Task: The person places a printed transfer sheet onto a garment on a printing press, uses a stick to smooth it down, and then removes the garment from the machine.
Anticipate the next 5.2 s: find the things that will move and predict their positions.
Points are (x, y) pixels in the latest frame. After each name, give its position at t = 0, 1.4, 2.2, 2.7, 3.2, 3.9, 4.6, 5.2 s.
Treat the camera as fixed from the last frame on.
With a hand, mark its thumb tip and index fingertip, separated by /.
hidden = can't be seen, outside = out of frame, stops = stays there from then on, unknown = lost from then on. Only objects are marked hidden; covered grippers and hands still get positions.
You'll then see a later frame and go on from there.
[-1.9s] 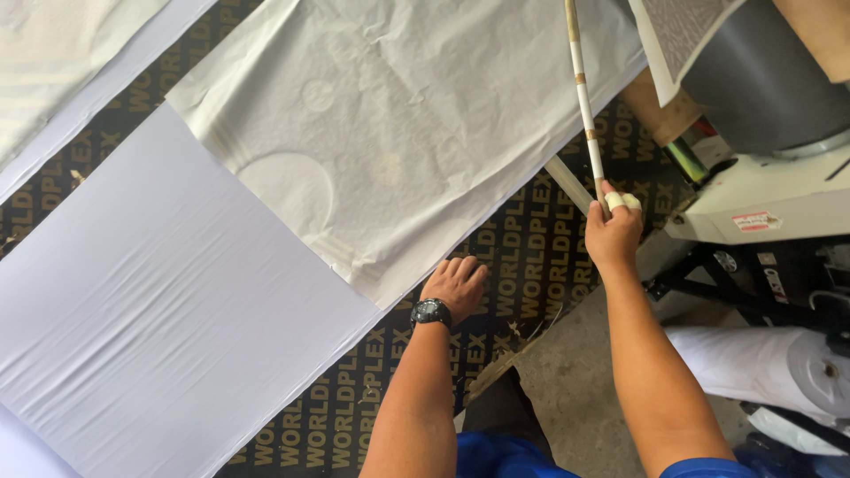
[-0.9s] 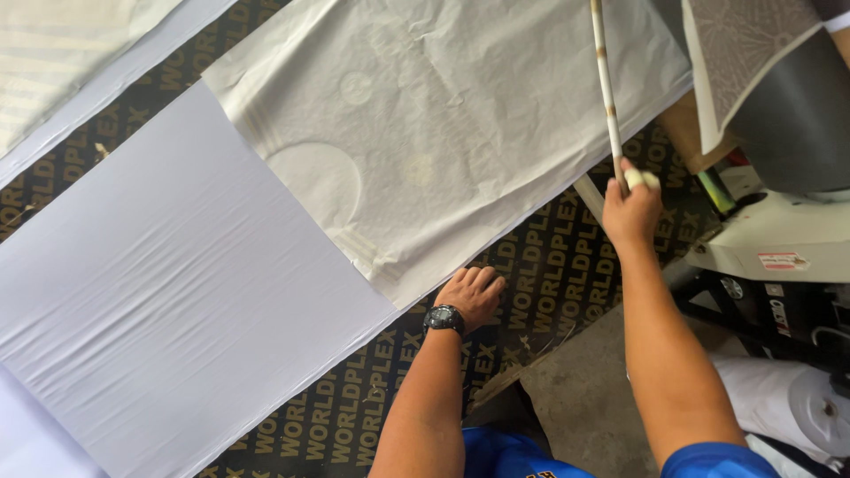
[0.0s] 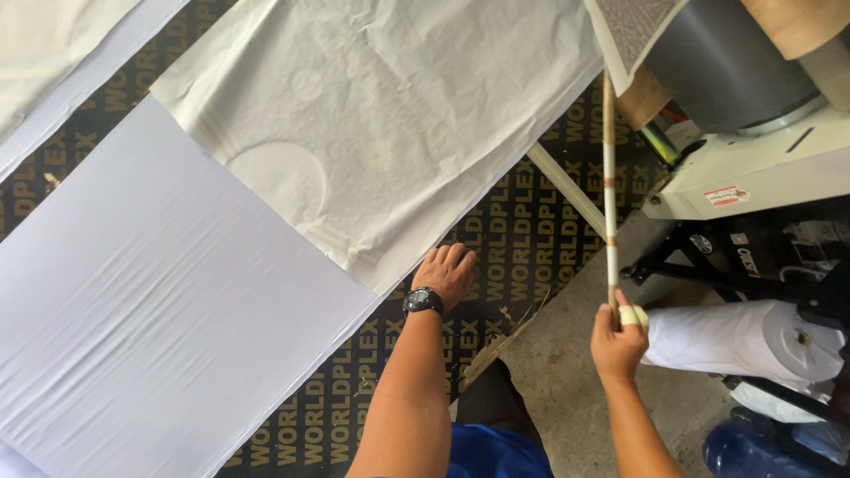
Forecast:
white stick with brown tape bands: (610, 193) (624, 186) (380, 119) (334, 143) (401, 190) (472, 348) outside outside
left hand: (470, 269)/(473, 251) (472, 267)/(474, 248) (399, 351)/(395, 337) (398, 350)/(393, 336) (401, 359)/(396, 344) (439, 458)/(431, 452) outside outside
right hand: (605, 301)/(614, 287) (628, 291)/(638, 280) (466, 178)/(466, 158) (448, 205)/(445, 191) (517, 275)/(518, 256) (561, 354)/(552, 338) (485, 464)/(471, 459) outside

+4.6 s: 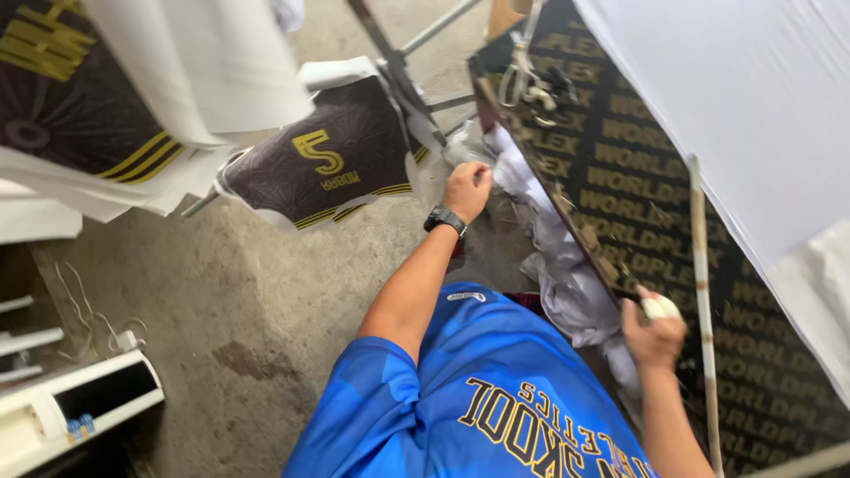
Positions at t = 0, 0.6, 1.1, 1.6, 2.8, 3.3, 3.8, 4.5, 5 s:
printed transfer sheet with number 5: (319, 153) (339, 176) (359, 198) (671, 236) hidden outside outside outside outside
left hand: (490, 174)/(486, 167) (389, 252)/(383, 244) (357, 201)/(347, 192) (725, 414)/(763, 399) outside outside outside outside outside
right hand: (627, 300)/(639, 289) (337, 140)/(340, 131) (376, 223)/(370, 188) outside unknown

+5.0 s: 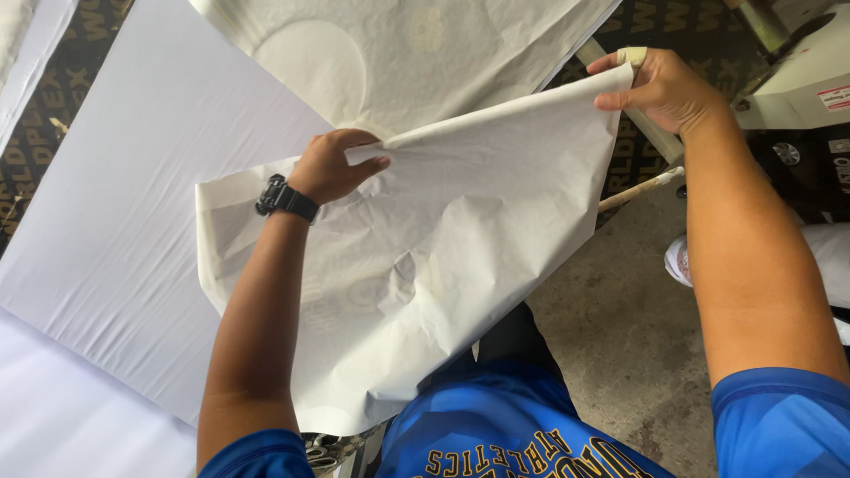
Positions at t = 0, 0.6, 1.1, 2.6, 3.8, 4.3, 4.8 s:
printed transfer sheet with number 5: (405, 259) (403, 254) (399, 259) (395, 260) (414, 250) stops
left hand: (383, 166)/(373, 148) (377, 145)/(385, 145) (349, 160)/(355, 152) (220, 207)/(212, 205) (324, 170)/(328, 156) (266, 168)/(260, 163) (235, 185)/(247, 179)
right hand: (600, 101)/(597, 79) (576, 91)/(580, 85) (580, 91)/(588, 99) (468, 119)/(466, 117) (540, 86)/(539, 89) (601, 51)/(597, 51) (602, 53)/(600, 52)

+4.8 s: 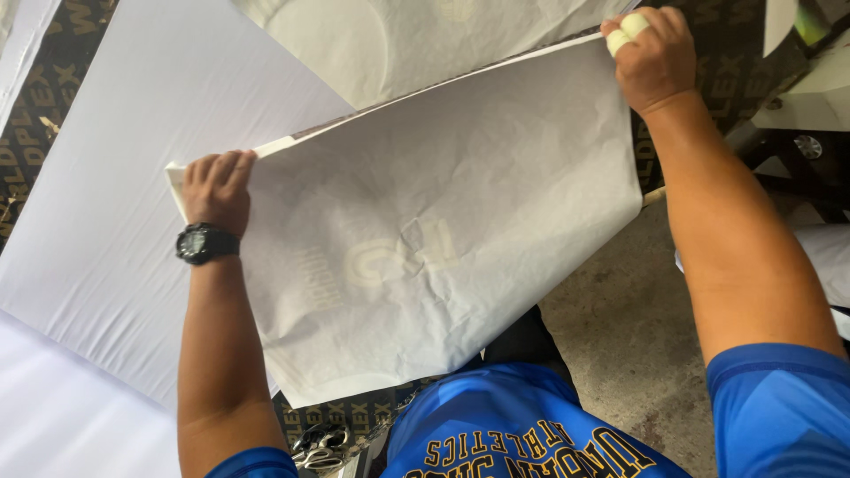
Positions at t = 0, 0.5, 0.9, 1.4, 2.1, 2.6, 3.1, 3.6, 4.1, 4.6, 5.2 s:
printed transfer sheet with number 5: (418, 232) (349, 191) (333, 194) (344, 195) (355, 197) (381, 204) (394, 201) (406, 194) (406, 181) (358, 196) (274, 211)
left hand: (232, 165)/(245, 159) (255, 197)/(247, 183) (469, 305)/(462, 280) (456, 295)/(468, 281) (414, 316)/(422, 294) (407, 327)/(404, 312) (302, 327)/(259, 341) (302, 325)/(264, 337) (297, 314)/(265, 320) (246, 345)/(244, 344) (205, 388)/(203, 390)
right hand: (619, 39)/(617, 38) (571, 238)/(583, 217) (585, 232)/(601, 208) (597, 237)/(591, 232) (611, 231)/(607, 221) (623, 216)/(619, 203) (630, 232)/(639, 215) (623, 247)/(637, 226) (612, 232)/(627, 213) (574, 227)/(585, 205) (564, 186)/(554, 157)

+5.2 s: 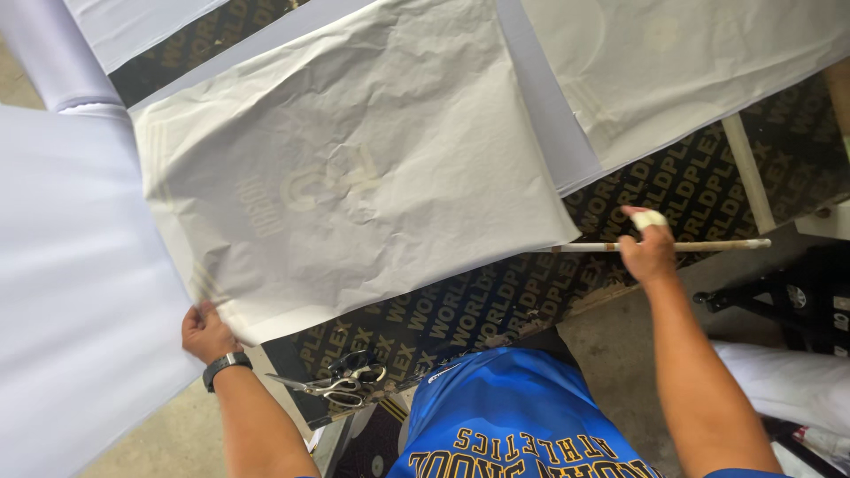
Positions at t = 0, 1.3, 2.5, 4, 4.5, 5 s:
white stick with brown tape bands: (614, 247) (651, 284) (683, 243) (528, 128) (408, 142) (378, 144)
printed transfer sheet with number 5: (345, 166) (350, 144) (362, 146) (374, 140) stops
left hand: (204, 302)/(199, 304) (226, 290)/(227, 287) (229, 286)/(226, 285) (247, 286)/(242, 284) (258, 285)/(255, 284) (251, 282)/(249, 281)
right hand: (626, 239)/(626, 212) (718, 337)/(722, 332) (699, 348)/(710, 343) (580, 230)/(587, 216) (492, 229)/(497, 214) (470, 229)/(475, 214)

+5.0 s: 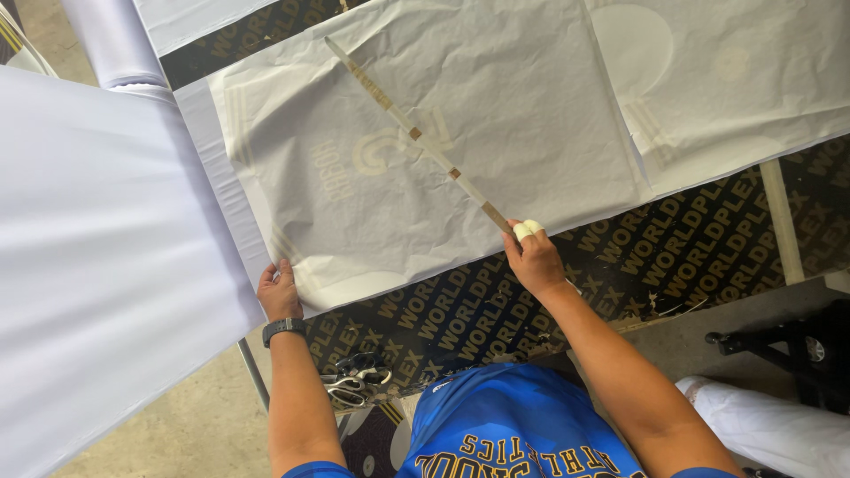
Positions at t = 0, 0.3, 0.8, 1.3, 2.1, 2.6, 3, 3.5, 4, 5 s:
white stick with brown tape bands: (425, 143) (419, 142) (579, 90) (568, 101) (590, 99) (602, 85) (603, 89) (613, 209) (639, 199) (534, 123)
printed transfer sheet with number 5: (418, 143) (421, 142) (420, 139) (427, 135) (429, 137) (430, 135) (430, 138) (426, 141) (439, 125) (455, 125)
left hand: (285, 261)/(282, 261) (283, 260)/(279, 260) (283, 259)/(279, 260) (345, 233)/(325, 220) (454, 216)/(432, 178) (454, 216)/(430, 178) (455, 217)/(430, 177) (459, 212)/(432, 172) (450, 213)/(419, 174) (452, 224)/(423, 182)
right hand: (503, 236)/(510, 222) (497, 231)/(504, 215) (589, 197)/(600, 189) (584, 210)/(595, 202) (612, 214)/(623, 205) (620, 192)/(631, 181) (624, 198)/(636, 189) (632, 325)/(645, 317) (653, 315)/(667, 307) (574, 229)/(582, 214)

